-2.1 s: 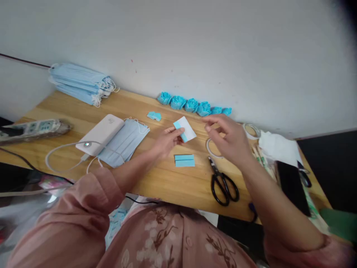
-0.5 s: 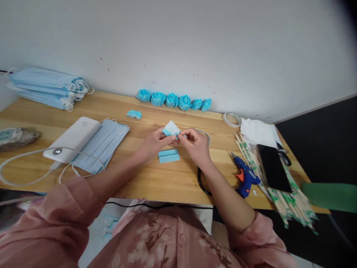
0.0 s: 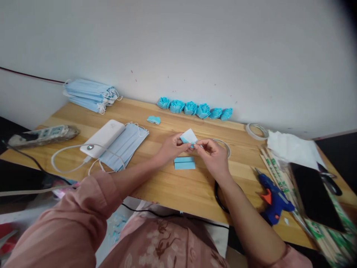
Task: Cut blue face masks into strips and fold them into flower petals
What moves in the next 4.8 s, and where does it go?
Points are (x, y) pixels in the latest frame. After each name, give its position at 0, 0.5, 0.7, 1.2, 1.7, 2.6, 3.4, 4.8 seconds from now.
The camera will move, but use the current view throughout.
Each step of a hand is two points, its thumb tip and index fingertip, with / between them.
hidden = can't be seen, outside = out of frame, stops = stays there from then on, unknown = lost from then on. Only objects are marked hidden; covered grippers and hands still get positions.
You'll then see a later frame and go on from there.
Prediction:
blue and white mask piece: (189, 138) (192, 137) (195, 139) (197, 139) (197, 140) (196, 147) (189, 149) (190, 147)
left hand: (195, 145)/(192, 140) (192, 144)/(190, 129) (192, 143)/(189, 128) (197, 146)/(192, 148) (197, 144)/(187, 149) (194, 147)/(188, 150) (191, 142)/(186, 151) (192, 142)/(188, 148)
right hand: (195, 146)/(196, 147) (194, 147)/(197, 133) (191, 148)/(198, 130) (191, 149)/(198, 130) (190, 150)/(194, 133) (201, 142)/(200, 140) (199, 150)/(193, 149) (196, 147)/(196, 141)

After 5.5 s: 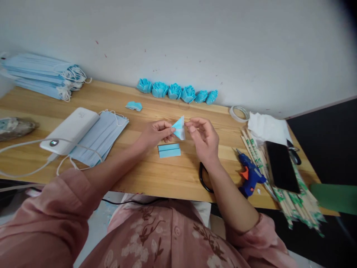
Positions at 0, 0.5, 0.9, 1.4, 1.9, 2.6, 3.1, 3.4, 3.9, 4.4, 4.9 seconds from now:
left hand: (178, 130)/(173, 133) (179, 130)/(175, 133) (180, 134)/(177, 136) (181, 132)/(177, 136) (174, 123)/(172, 129) (178, 128)/(175, 135) (178, 130)/(174, 138) (179, 132)/(174, 140) (179, 133)/(174, 140) (180, 133)/(175, 140) (177, 132)/(173, 141)
right hand: (191, 127)/(190, 122) (182, 131)/(182, 132) (183, 131)/(183, 136) (183, 132)/(185, 137) (181, 136)/(179, 127) (183, 131)/(184, 135) (182, 131)/(184, 133) (183, 130)/(183, 132) (187, 127)/(185, 132) (183, 131)/(184, 134) (184, 130)/(184, 124)

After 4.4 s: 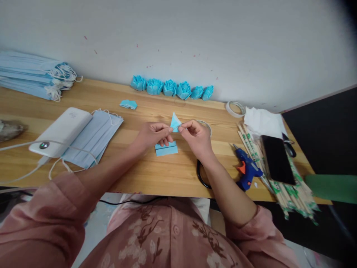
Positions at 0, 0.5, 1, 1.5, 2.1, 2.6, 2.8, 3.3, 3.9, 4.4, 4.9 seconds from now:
blue and white mask piece: (175, 123) (175, 125) (177, 129) (176, 128) (175, 133) (177, 134) (176, 129) (176, 130) (173, 122) (173, 122) (178, 134)
left hand: (176, 130)/(171, 138) (173, 129)/(169, 138) (173, 130)/(170, 134) (177, 132)/(170, 135) (176, 130)/(169, 136) (176, 132)/(170, 137) (174, 128)/(168, 133) (176, 130)/(171, 134) (171, 124)/(166, 131) (172, 124)/(167, 131) (178, 134)/(171, 140)
right hand: (179, 128)/(180, 131) (180, 127)/(180, 121) (178, 130)/(176, 118) (178, 130)/(177, 117) (178, 127)/(178, 117) (181, 124)/(180, 118) (182, 123)/(179, 116) (175, 132)/(175, 117) (174, 131)/(175, 133) (175, 132)/(177, 134) (175, 129)/(178, 117)

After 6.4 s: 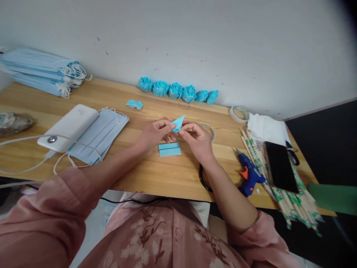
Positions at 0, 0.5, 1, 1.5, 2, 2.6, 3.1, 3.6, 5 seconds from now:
left hand: (179, 126)/(174, 132) (180, 126)/(174, 133) (179, 129)/(174, 134) (183, 135)/(176, 135) (181, 133)/(176, 135) (181, 131)/(173, 133) (179, 131)/(172, 134) (178, 130)/(171, 133) (180, 133)/(176, 134)
right hand: (178, 131)/(180, 132) (178, 131)/(182, 133) (179, 132)/(180, 132) (183, 130)/(189, 136) (181, 131)/(186, 136) (178, 133)/(183, 137) (184, 129)/(187, 131) (185, 133)/(180, 132) (180, 133)/(181, 122)

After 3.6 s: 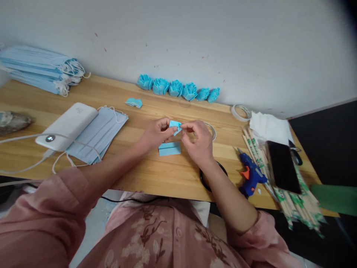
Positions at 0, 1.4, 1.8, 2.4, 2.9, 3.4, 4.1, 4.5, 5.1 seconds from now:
blue and white mask piece: (176, 127) (177, 127) (176, 132) (180, 135) (180, 132) (182, 131) (181, 131) (180, 132) (177, 127)
left hand: (178, 129)/(171, 132) (180, 132)/(176, 133) (180, 136)/(170, 139) (180, 138)/(176, 141) (180, 134)/(176, 134) (180, 134)/(178, 125) (182, 134)/(179, 130) (181, 132)/(177, 133) (178, 126)/(173, 129)
right hand: (186, 132)/(181, 131) (181, 132)/(181, 121) (181, 133)/(180, 124) (181, 132)/(179, 126) (180, 132)/(178, 126) (183, 129)/(180, 125) (181, 129)/(182, 131) stops

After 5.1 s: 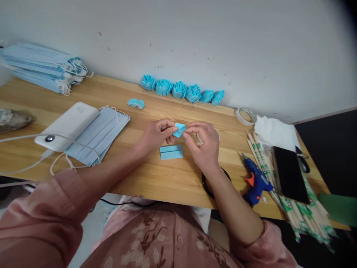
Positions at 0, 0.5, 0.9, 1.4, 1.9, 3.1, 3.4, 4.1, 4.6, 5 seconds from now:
right hand: (184, 133)/(184, 134) (182, 134)/(182, 135) (182, 134)/(182, 135) (182, 134)/(183, 135) (180, 135)/(185, 118) (181, 136)/(182, 136) stops

